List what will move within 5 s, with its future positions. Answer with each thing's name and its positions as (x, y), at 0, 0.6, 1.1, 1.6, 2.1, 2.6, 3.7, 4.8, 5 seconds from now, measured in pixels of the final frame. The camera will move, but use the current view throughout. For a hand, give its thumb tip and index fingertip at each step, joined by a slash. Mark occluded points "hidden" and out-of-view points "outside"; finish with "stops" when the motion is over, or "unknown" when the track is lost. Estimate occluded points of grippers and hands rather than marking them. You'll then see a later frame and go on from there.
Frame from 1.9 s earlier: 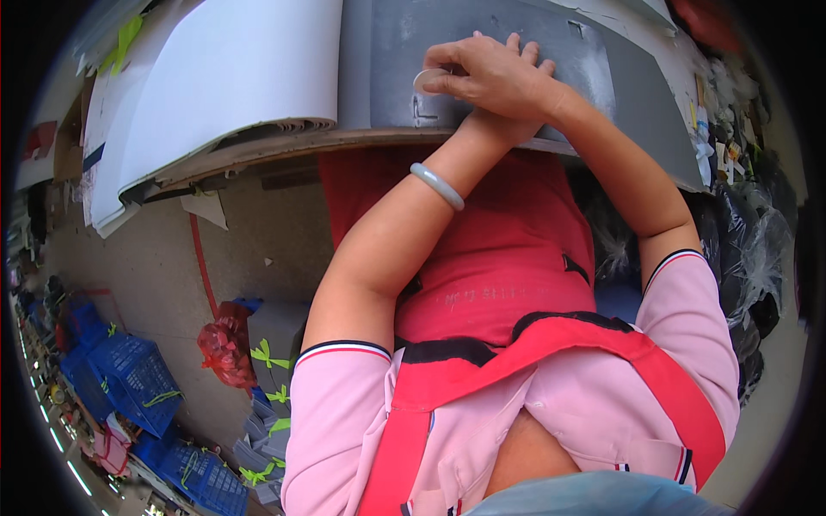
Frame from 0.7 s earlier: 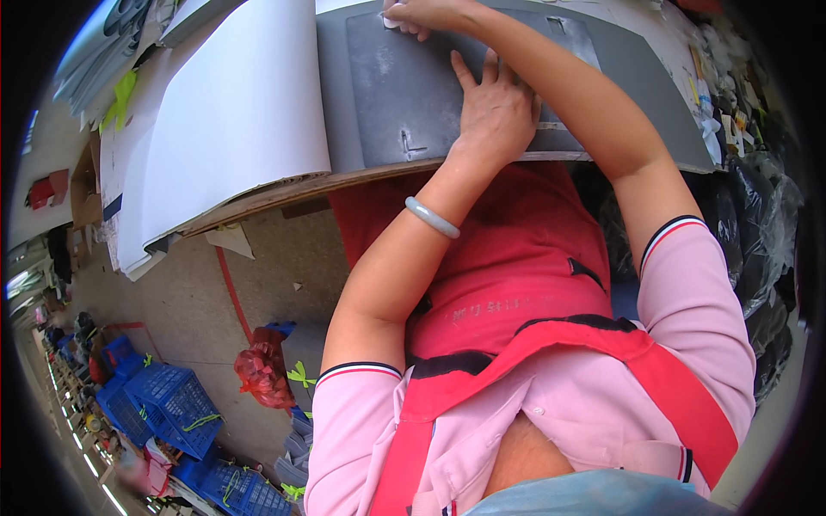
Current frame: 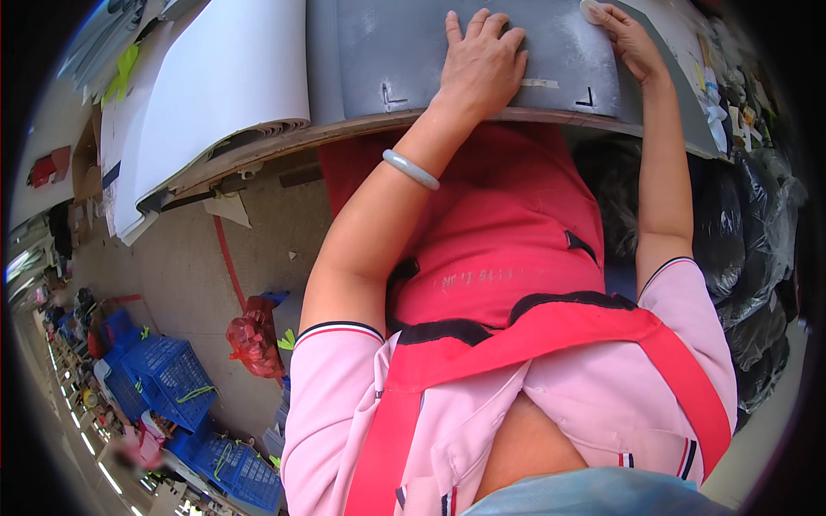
white tailor's chalk: (590, 10) hidden hidden hidden hidden hidden (646, 56) hidden hidden
dark gray slotted template: (478, 45) (500, 40) (504, 45) (503, 43) (502, 42) (516, 31) (527, 24) (471, 54) (472, 57)
gray sheet with white backing: (325, 58) (325, 58) (493, 84) (515, 85) (520, 83) (524, 80) (211, 89) (226, 75) (226, 75)
left hand: (525, 50)/(524, 32) (486, 106)/(489, 77) (476, 96)/(471, 82) (513, 98)/(503, 83) (518, 99)/(510, 88) (502, 90)/(531, 75) (122, 184)/(128, 191) (403, 107)/(392, 92) (404, 106)/(393, 96)
right hand: (587, 8)/(587, 14) (649, 11)/(639, 0) (626, 26)/(611, 14) (626, 26)/(612, 14) (627, 26)/(611, 15) (649, 30)/(626, 12) (648, 57)/(622, 43) (579, 13)/(579, 19) (578, 13)/(577, 19)

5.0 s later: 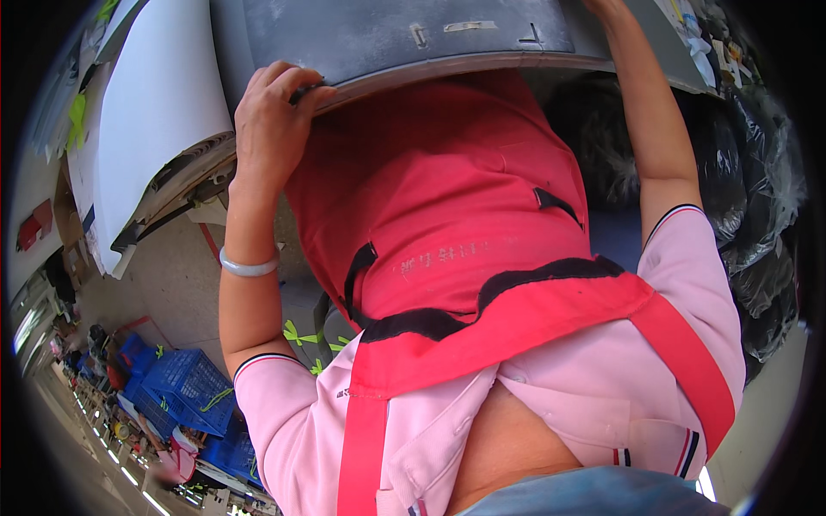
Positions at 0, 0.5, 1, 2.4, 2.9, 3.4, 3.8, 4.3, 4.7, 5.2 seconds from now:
white tailor's chalk: hidden hidden hidden (546, 26) outside outside outside outside outside outside
left hand: (327, 86)/(314, 78) (326, 87)/(313, 83) (432, 18)/(413, 16) unknown
right hand: outside outside outside (548, 28)/(553, 26) outside outside outside outside outside outside

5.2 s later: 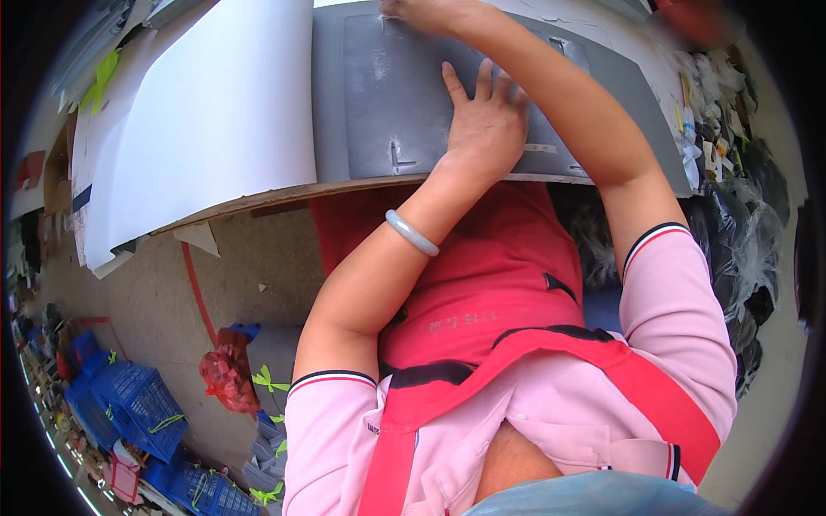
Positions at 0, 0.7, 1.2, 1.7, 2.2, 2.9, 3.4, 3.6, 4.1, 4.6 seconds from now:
white tailor's chalk: (387, 10) (406, 72) (408, 161) (515, 111) (589, 85) hidden hidden hidden (720, 111) (699, 103)
dark gray slotted template: (471, 90) (471, 90) (471, 90) (471, 90) (471, 90) (490, 81) (494, 83) (499, 78) (686, 109) (645, 73)
gray sheet with white backing: (330, 97) (330, 97) (330, 97) (330, 97) (330, 97) (330, 97) (514, 148) (524, 148) (500, 96) (410, 77)
left hand: (523, 113)/(522, 84) (525, 110)/(522, 81) (528, 113)/(525, 76) (525, 116)/(524, 79) (517, 106)/(517, 82) (542, 209)/(557, 198) (487, 158)/(483, 137) (499, 158)/(512, 145) (604, 127)/(587, 120) (527, 20)/(514, 19)
right hand: (384, 0)/(395, 3) (407, 60)/(406, 59) (406, 111)/(414, 89) (409, 110)/(430, 86) (583, 78)/(587, 79) (649, 89)/(639, 81) (672, 80)/(663, 70) (681, 81)/(670, 64) (724, 116)/(708, 82) (703, 109)/(689, 88)

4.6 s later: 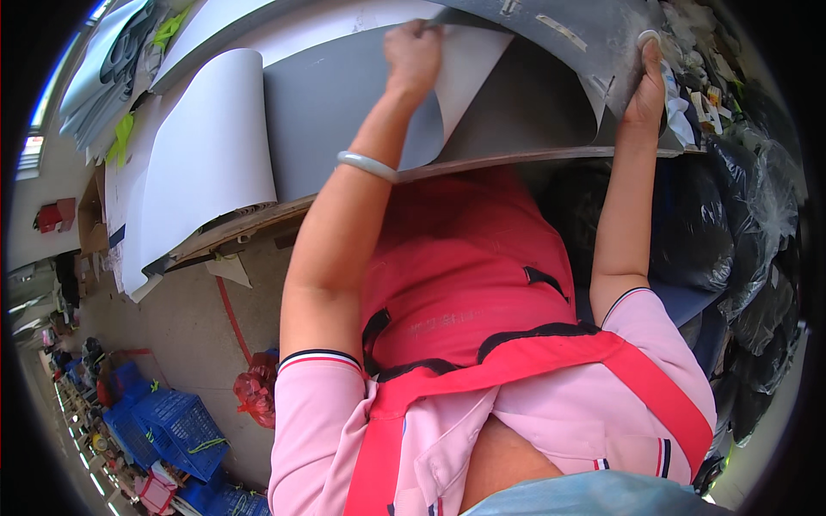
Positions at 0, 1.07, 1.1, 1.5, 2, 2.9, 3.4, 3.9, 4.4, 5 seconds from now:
white tailor's chalk: (648, 39) (560, 41) (562, 42) (556, 44) hidden hidden hidden hidden hidden hidden
dark gray slotted template: (574, 28) (455, 38) (455, 36) (516, 29) (511, 6) (373, 9) stops
gray sheet with white backing: (355, 103) (212, 145) (217, 141) (354, 54) (392, 60) (439, 85) (438, 82) (444, 82) (443, 91) (442, 93)
left hand: (436, 22)/(431, 24) (109, 216)/(112, 219) (114, 206)/(117, 209) (305, 112)/(313, 98) (341, 105)/(347, 95) (556, 145)/(551, 140) (558, 148)/(551, 139) (529, 106)/(521, 88) (447, 118)/(455, 91) (446, 117)/(452, 103)
right hand: (651, 43)/(635, 29) (561, 38)/(546, 33) (561, 38)/(545, 33) (552, 43)/(537, 37) (549, 46)/(539, 46) (546, 49)/(540, 47) (543, 50)/(538, 46) (544, 46)/(541, 41) (552, 48)/(551, 41) (553, 48)/(554, 41)

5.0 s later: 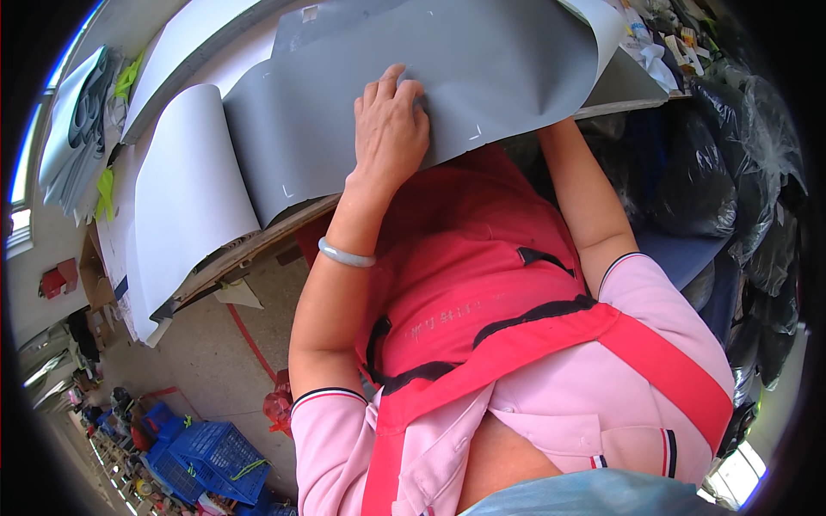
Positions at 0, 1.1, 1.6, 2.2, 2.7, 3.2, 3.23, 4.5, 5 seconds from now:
dark gray slotted template: (316, 21) (342, 12) (398, 46) (403, 35) (422, 24) (418, 22) (419, 22) (399, 85) (397, 102)
gray sheet with white backing: (407, 84) (390, 83) (177, 175) (201, 192) (193, 176) (200, 176) (200, 174) (191, 196) (191, 196)
left hand: (413, 108)/(416, 93) (553, 68)/(553, 59) (99, 275)/(100, 271) (139, 310)/(142, 309) (115, 295)/(114, 298) (153, 299)/(151, 314) (152, 301)/(148, 319) (341, 158)/(331, 152) (340, 188)/(331, 171)
right hand: (511, 15)/(511, 8) (514, 50)/(523, 43) (486, 24)/(482, 28) (492, 19)/(487, 21) (498, 12)/(496, 17) (499, 11)/(497, 15) (500, 11)/(498, 15) (481, 21)/(486, 26) (473, 27)/(480, 31)

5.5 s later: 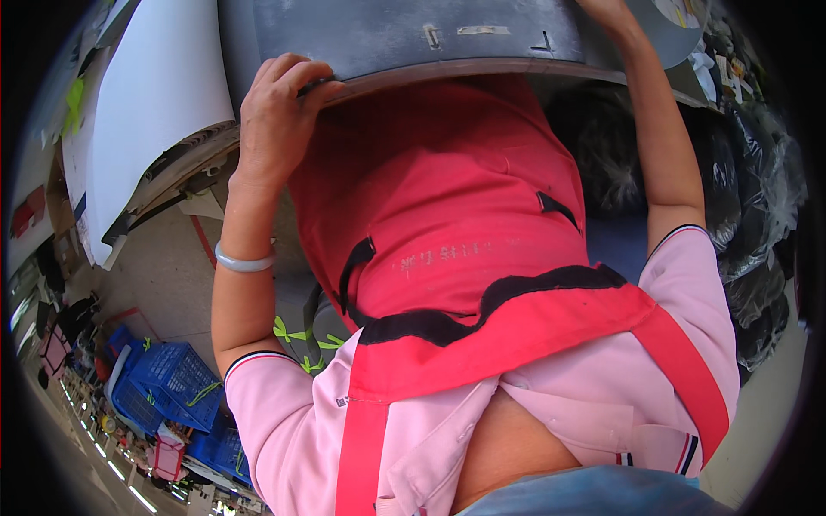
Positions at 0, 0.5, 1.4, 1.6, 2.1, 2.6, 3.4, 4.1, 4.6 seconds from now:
white tailor's chalk: hidden hidden hidden (557, 8) (540, 42) (556, 36) outside outside outside
left hand: (334, 81)/(325, 73) (330, 85)/(320, 76) (461, 2)/(455, 1) (457, 2)/outside outside outside (455, 7)/outside (457, 7)/outside (465, 7)/outside
right hand: outside outside outside (561, 5)/(559, 16) (545, 39)/(550, 37) (553, 32)/(554, 27) outside outside outside

